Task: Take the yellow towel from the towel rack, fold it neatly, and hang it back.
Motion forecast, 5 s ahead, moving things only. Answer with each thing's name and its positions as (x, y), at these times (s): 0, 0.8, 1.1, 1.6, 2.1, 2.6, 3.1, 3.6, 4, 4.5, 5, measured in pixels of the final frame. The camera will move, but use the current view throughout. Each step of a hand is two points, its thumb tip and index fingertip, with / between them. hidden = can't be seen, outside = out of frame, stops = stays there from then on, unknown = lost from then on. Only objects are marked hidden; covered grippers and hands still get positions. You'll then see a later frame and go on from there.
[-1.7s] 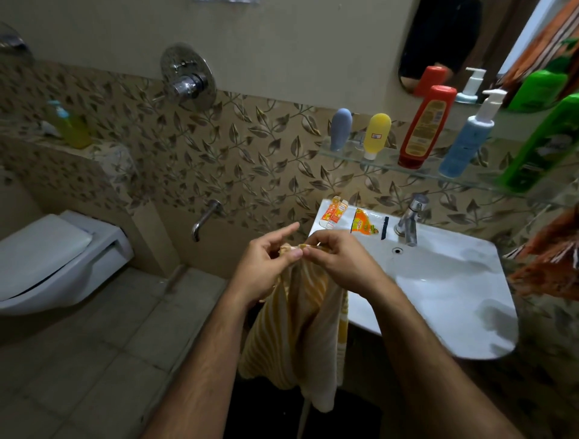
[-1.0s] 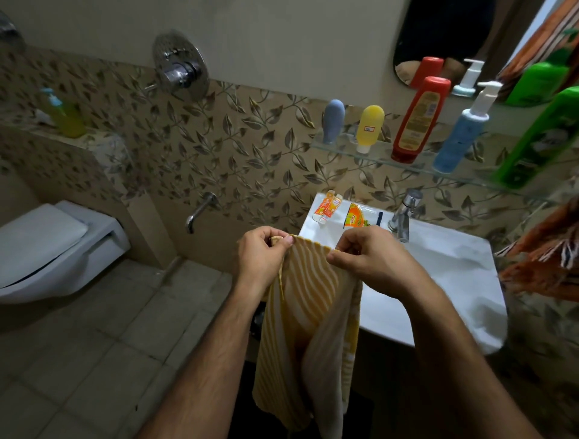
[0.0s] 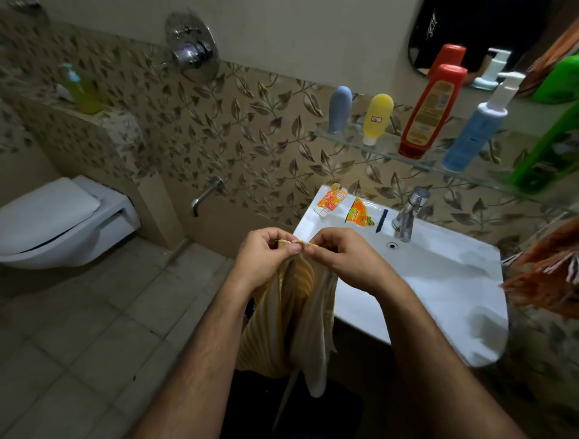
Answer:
yellow and white striped towel: (289, 317) (309, 333) (287, 322) (236, 311) (209, 336) (213, 328) (210, 336) (210, 326) (199, 337) (197, 327) (198, 333)
left hand: (298, 247)/(297, 244) (303, 253)/(308, 244) (283, 243)/(282, 246) (246, 228)/(242, 233) (234, 256)/(242, 234) (227, 247)/(228, 250) (234, 264)/(246, 240) (220, 249)/(224, 248) (222, 250)/(219, 246) (221, 248)/(223, 249) (222, 245)/(224, 245)
right hand: (303, 247)/(309, 256) (303, 249)/(303, 259) (293, 253)/(297, 266) (263, 261)/(287, 284) (236, 250)/(237, 259) (240, 267)/(243, 282) (233, 258)/(235, 269) (241, 268)/(245, 285) (244, 258)/(244, 258) (227, 261)/(236, 262) (222, 256)/(232, 257)

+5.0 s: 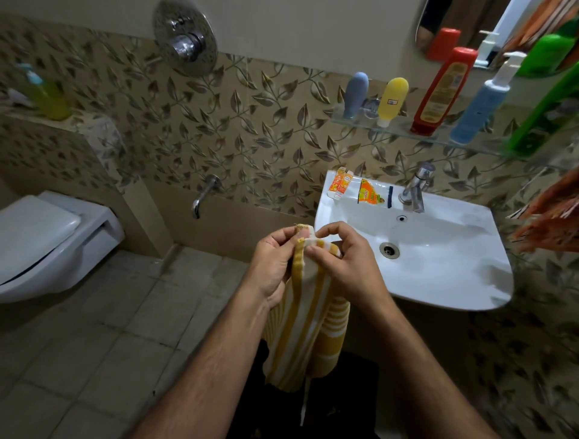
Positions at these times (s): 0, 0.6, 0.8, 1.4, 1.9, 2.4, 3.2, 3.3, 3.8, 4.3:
yellow and white striped towel: (306, 317) (307, 329) (304, 324) (278, 286) (290, 285) (297, 287) (287, 306) (283, 305) (273, 290) (294, 287)
left hand: (310, 233)/(314, 232) (313, 234)/(324, 232) (308, 234)/(314, 231) (289, 191)/(291, 190) (259, 160)/(263, 156) (223, 188)/(223, 187) (284, 237)/(298, 210) (282, 231)/(294, 224) (257, 196)/(270, 189) (257, 187)/(271, 179)
right hand: (307, 244)/(316, 243) (314, 232)/(321, 246) (307, 235)/(313, 243) (287, 242)/(280, 244) (297, 248)/(298, 253) (325, 238)/(324, 251) (290, 228)/(288, 230) (288, 230)/(287, 230) (287, 247)/(296, 241) (296, 258)/(303, 262)

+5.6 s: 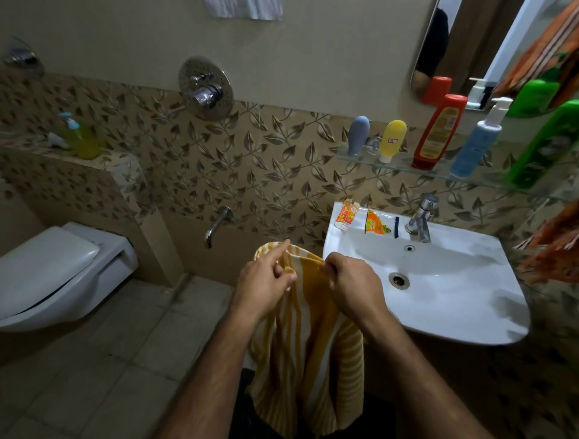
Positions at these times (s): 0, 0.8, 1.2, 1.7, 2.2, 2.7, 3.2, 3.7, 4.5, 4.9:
yellow and white striped towel: (306, 344) (300, 343) (304, 334) (310, 330) (317, 351) (307, 356) (299, 323) (298, 318) (323, 355) (318, 357)
left hand: (296, 272)/(290, 233) (290, 257)/(298, 252) (271, 241)/(278, 238) (263, 239)/(270, 236) (284, 278)/(274, 245) (296, 272)/(306, 269) (270, 251)/(280, 246) (253, 242)/(263, 238) (290, 291)/(286, 254) (321, 287)/(327, 286)
right hand: (326, 263)/(325, 269) (310, 288)/(319, 290) (321, 298)/(328, 299) (337, 278)/(334, 277) (330, 265)/(328, 270) (314, 292)/(322, 293) (347, 307)/(341, 303) (350, 295)/(355, 298) (334, 274)/(333, 279) (325, 290)/(333, 290)

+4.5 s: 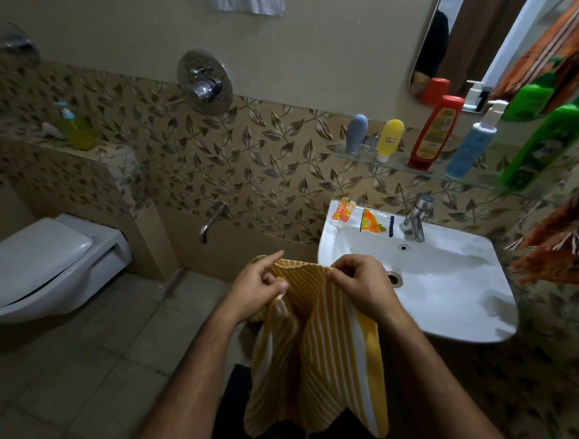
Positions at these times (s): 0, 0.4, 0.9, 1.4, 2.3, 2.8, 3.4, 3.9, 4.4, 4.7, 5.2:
yellow and white striped towel: (317, 348) (311, 350) (303, 330) (308, 328) (289, 334) (302, 345) (300, 330) (277, 293) (273, 285) (271, 285) (289, 296)
left hand: (285, 285)/(282, 248) (316, 282)/(322, 281) (297, 264)/(302, 264) (294, 257)/(293, 246) (293, 251)/(291, 249) (295, 255)/(299, 258) (299, 247)/(302, 245) (235, 196)/(236, 194) (234, 195)/(234, 192) (223, 195)/(219, 190) (194, 209)/(194, 207)
right hand: (329, 269)/(328, 273) (320, 285)/(327, 284) (337, 281)/(347, 285) (346, 263)/(348, 256) (310, 271)/(311, 273) (290, 262)/(302, 262) (296, 263)/(305, 256) (320, 272)/(324, 289) (353, 275)/(362, 267) (361, 282)/(370, 290) (389, 228)/(370, 226)

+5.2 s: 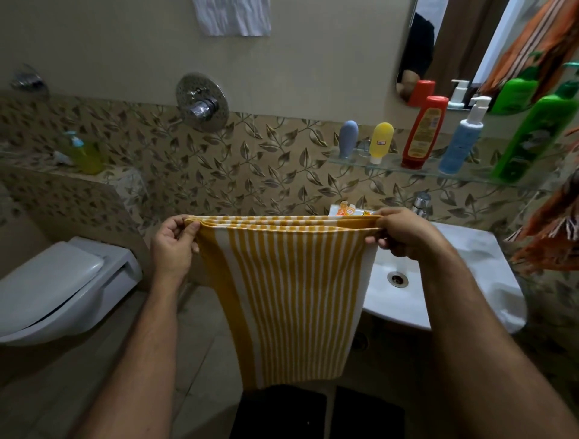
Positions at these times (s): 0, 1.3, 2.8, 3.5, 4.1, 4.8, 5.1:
yellow and white striped towel: (289, 299) (293, 266) (309, 193) (271, 217) (280, 222) (301, 226) (303, 226)
left hand: (195, 221)/(194, 220) (170, 151)/(174, 156) (231, 152)/(243, 158) (201, 104)/(216, 121) (131, 130)/(195, 145) (202, 169)/(217, 168) (227, 180)/(233, 181)
right hand: (383, 227)/(364, 226) (383, 143)/(372, 153) (399, 24)/(388, 30) (349, 160)/(338, 164) (349, 126)/(336, 131) (372, 118)/(363, 125) (371, 121)/(363, 129)

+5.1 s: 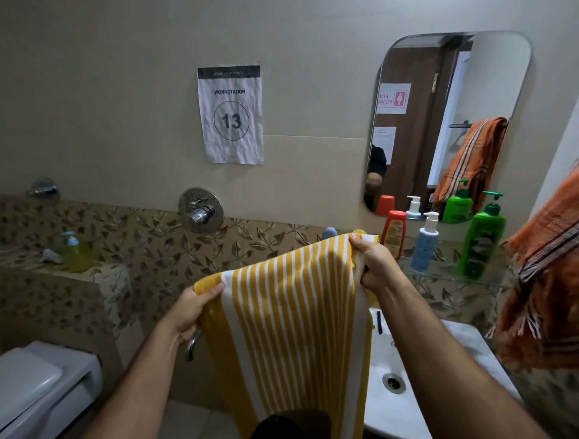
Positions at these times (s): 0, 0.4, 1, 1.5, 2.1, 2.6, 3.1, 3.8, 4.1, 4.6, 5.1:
yellow and white striped towel: (294, 330) (280, 331) (260, 355) (257, 362) (271, 351) (255, 345) (251, 337) (251, 331) (254, 334) (267, 322) (268, 341)
left hand: (223, 287)/(228, 286) (221, 251)/(225, 256) (198, 280)/(200, 284) (188, 275)/(192, 280) (181, 309)/(188, 309) (181, 292)/(178, 288) (176, 278)/(166, 277) (173, 280)/(163, 263) (175, 282)/(171, 276) (177, 266)/(177, 268) (187, 263)/(176, 258)
right hand: (347, 236)/(341, 243) (343, 277)/(336, 271) (327, 293)/(319, 294) (340, 285)/(325, 286) (313, 278)/(306, 279) (317, 290)/(316, 285) (315, 276)/(332, 267) (320, 274)/(320, 268) (324, 271)/(326, 275) (337, 255)/(333, 255) (329, 263)/(330, 262)

